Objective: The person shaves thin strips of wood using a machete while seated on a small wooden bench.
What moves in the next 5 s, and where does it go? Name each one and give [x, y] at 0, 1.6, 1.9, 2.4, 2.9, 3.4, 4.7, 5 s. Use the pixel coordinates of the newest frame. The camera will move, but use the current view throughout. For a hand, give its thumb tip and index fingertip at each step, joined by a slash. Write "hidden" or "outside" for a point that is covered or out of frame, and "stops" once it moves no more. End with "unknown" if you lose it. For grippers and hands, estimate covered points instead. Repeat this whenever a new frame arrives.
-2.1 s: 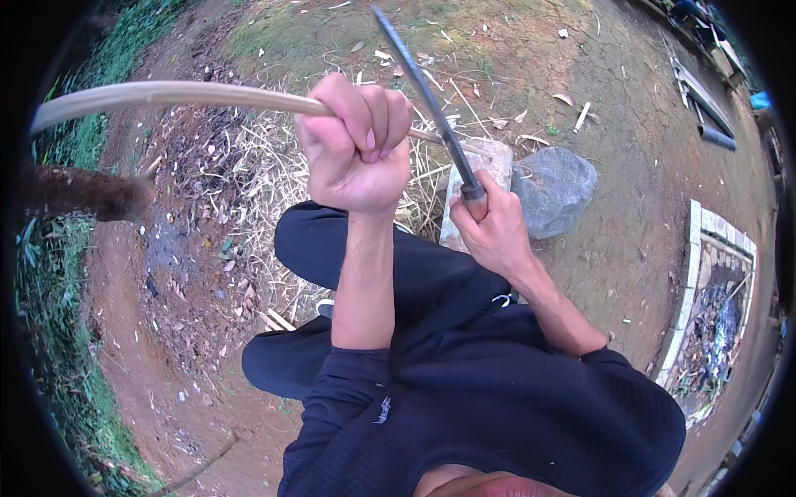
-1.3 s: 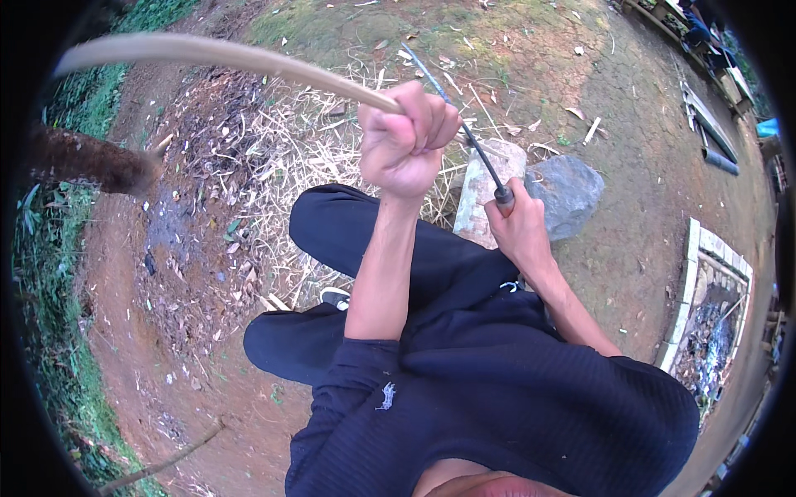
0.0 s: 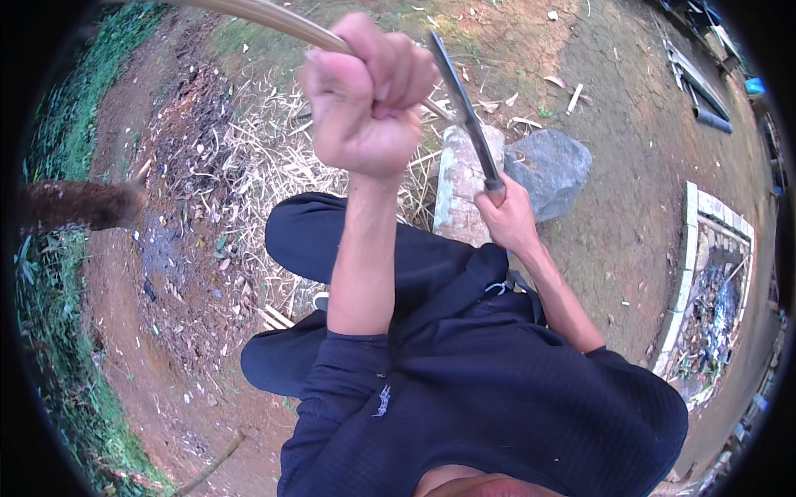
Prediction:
machete with a wooden handle: [471, 122] [442, 125] [457, 121] [500, 115] [490, 125] [480, 150] [512, 152] [447, 121]
long thin bamboo strip: [311, 34] [266, 87] [299, 38] [486, 117] [481, 127] [454, 81] [376, 60] [402, 78]
left hand: [296, 53]/[370, 90] [259, 102]/[327, 121] [281, 54]/[344, 85] outside outside outside outside/[318, 11] outside/[327, 6]
right hand: [482, 191]/[489, 190] [472, 187]/[482, 187] [481, 183]/[492, 184] [499, 180]/[509, 183] [489, 187]/[498, 192] [484, 187]/[493, 188] [511, 203]/[520, 208] [465, 191]/[471, 189]

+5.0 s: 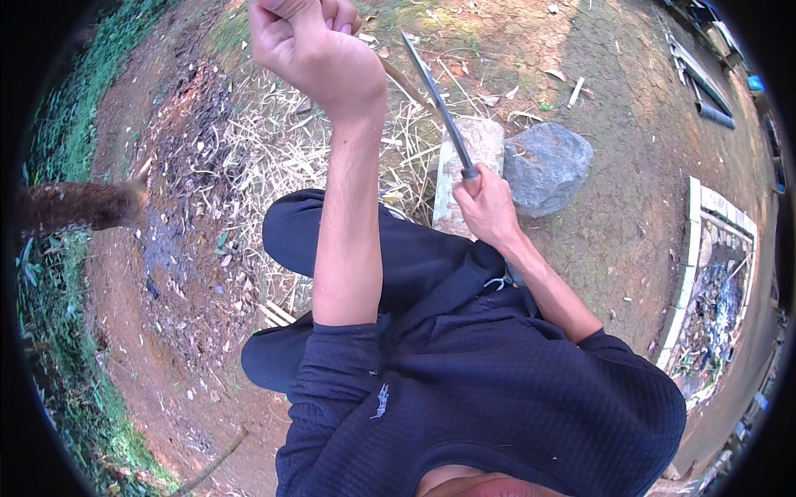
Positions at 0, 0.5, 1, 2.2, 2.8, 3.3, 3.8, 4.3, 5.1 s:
machete with a wooden handle: [445, 116] [459, 129] [418, 117] [394, 110] [399, 115] [426, 122] [465, 145] [467, 143] [497, 174]
long thin bamboo strip: [393, 72] [411, 105] [206, 82] [192, 112] [187, 136] [198, 111] [198, 100] [203, 95] [202, 88]
left hand: outside/[315, 2] outside/[328, 2] [210, 76]/[266, 77] [191, 111]/[240, 107] [186, 142]/[235, 132] [195, 111]/[250, 106] [193, 101]/[254, 92] [200, 91]/[258, 89] [203, 83]/[253, 66]
right hand: [463, 186]/[470, 184] [465, 190]/[472, 189] [444, 188]/[454, 188] [429, 184]/[437, 181] [435, 185]/[440, 179] [458, 185]/[462, 183] [482, 192]/[485, 190] [487, 193]/[488, 190] [522, 224]/[528, 224]

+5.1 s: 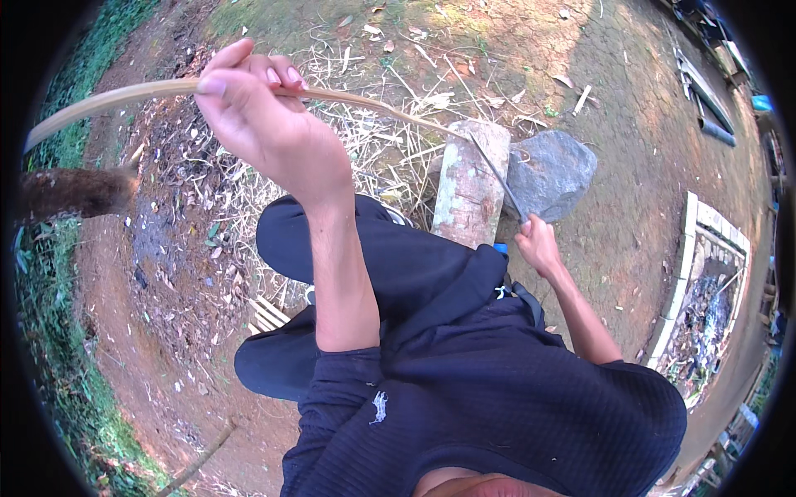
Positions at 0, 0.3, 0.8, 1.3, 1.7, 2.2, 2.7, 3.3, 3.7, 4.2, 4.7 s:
machete with a wooden handle: [500, 180] [481, 161] [401, 110] [450, 141] [462, 140] [444, 140] [498, 161] [319, 101] [165, 286] [159, 253] [178, 281]
long thin bamboo strip: [193, 86] [194, 103] [215, 132] [204, 169] [209, 153] [208, 149] [167, 170] [159, 264] [185, 302] [169, 359] [152, 336]
left hand: [195, 79]/[255, 60] [215, 80]/[244, 57] [227, 103]/[260, 87] [233, 130]/[261, 137] [229, 115]/[258, 118] [229, 116]/[257, 121] [171, 164]/[209, 135] [161, 353]/[153, 341] [185, 351]/[176, 342] [180, 308]/[182, 296] [171, 311]/[172, 305]
right hand: [522, 233]/[528, 232] [496, 223]/[502, 221] [436, 194]/[444, 188] [475, 199]/[478, 195] [484, 195]/[486, 193] [481, 202]/[484, 199] [504, 216]/[523, 199] [370, 165]/[374, 161] [203, 261]/[175, 241] [197, 264]/[203, 248] [213, 280]/[214, 264]

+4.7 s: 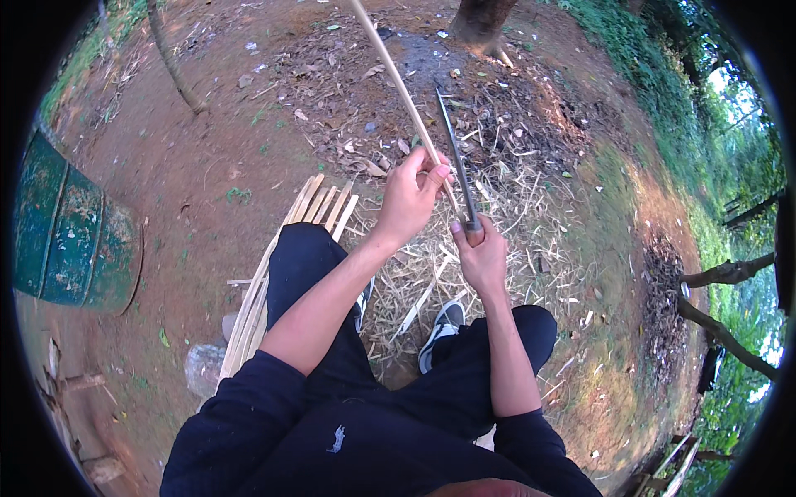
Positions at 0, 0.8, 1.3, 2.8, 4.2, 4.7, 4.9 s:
machete with a wooden handle: [458, 164] [528, 162] [453, 179] [450, 177] [487, 178] [630, 190] [598, 169]
long thin bamboo strip: [410, 106] [470, 148] [504, 173] [503, 177] [525, 177] [501, 182] [518, 152]
left hand: [447, 164]/[446, 160] [455, 168]/[466, 171] [480, 199]/[488, 199] [474, 203]/[489, 213] [503, 201]/[502, 224] [487, 190]/[498, 206] [516, 153]/[533, 154]
right hand: [456, 222]/[467, 223] [501, 225]/[504, 234] [488, 237]/[515, 229] [487, 226]/[513, 214] [518, 219]/[547, 215] [616, 221]/[595, 244] [598, 209]/[584, 237]

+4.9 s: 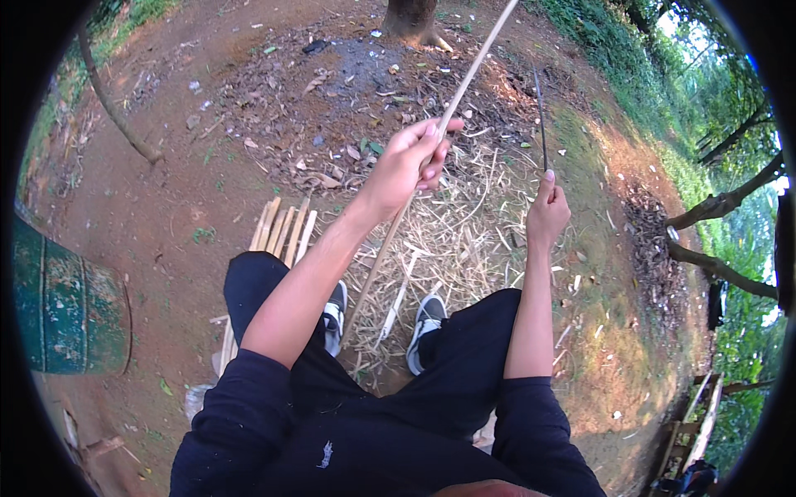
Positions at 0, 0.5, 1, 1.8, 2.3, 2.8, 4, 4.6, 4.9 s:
machete with a wooden handle: [544, 130] [537, 122] [432, 148] [379, 169] [450, 146] [385, 193] [355, 215] [370, 192] [388, 189]
long thin bamboo strip: [440, 132] [380, 164] [386, 173] [372, 215] [415, 200] [424, 175] [410, 179] [402, 171] [403, 160]
left hand: [437, 133]/[458, 130] [382, 147]/[412, 146] [393, 174]/[396, 160] [371, 172]/[377, 168] [397, 203]/[396, 233] [403, 222]/[409, 235] [389, 231]/[381, 249] [387, 224]/[395, 235] [388, 224]/[394, 236]
right hand: [551, 171]/[544, 204] [536, 176]/[517, 197] [419, 218]/[422, 229] [380, 250]/[385, 256] [410, 215]/[417, 216] [431, 221]/[448, 224] [418, 229]/[426, 226] [429, 213]/[439, 220] [442, 209]/[449, 214]

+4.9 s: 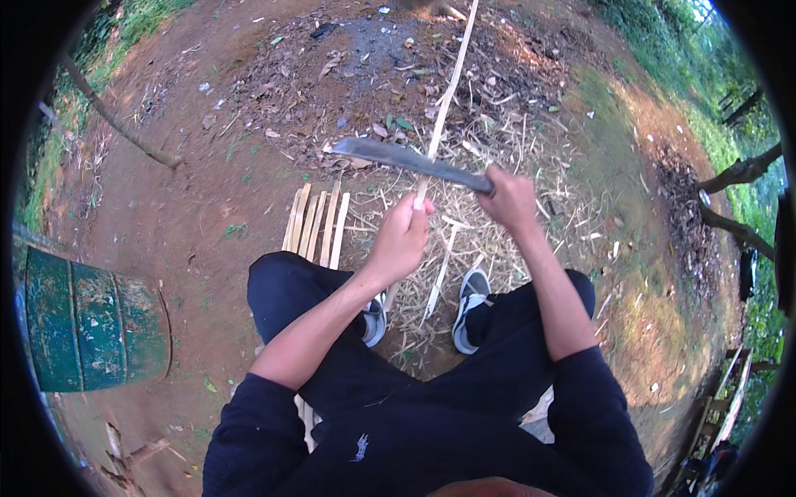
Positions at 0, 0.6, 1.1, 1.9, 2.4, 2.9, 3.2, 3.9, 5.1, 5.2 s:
machete with a wooden handle: [423, 165] [440, 147] [433, 181] [555, 99] [491, 117] [397, 201] [398, 214] [419, 183] [492, 115] [447, 153]
long thin bamboo strip: [437, 134] [451, 130] [463, 155] [474, 157] [465, 162] [462, 163] [468, 170] [459, 156] [481, 156] [486, 144]
left hand: [428, 202]/[436, 214] [435, 205]/[442, 215] [440, 225]/[446, 234] [442, 222]/[452, 236] [440, 212]/[456, 232] [453, 217]/[453, 216] [436, 209]/[446, 231] [434, 196]/[450, 213] [433, 217]/[444, 231] [432, 216]/[443, 231]
right hand: [481, 182]/[489, 187] [489, 169]/[498, 177] [494, 170]/[502, 176] [529, 137]/[514, 144] [493, 177]/[507, 199] [459, 222]/[471, 212] [459, 221]/[472, 212] [486, 195]/[493, 192] [517, 173]/[525, 176] [501, 188]/[508, 188]

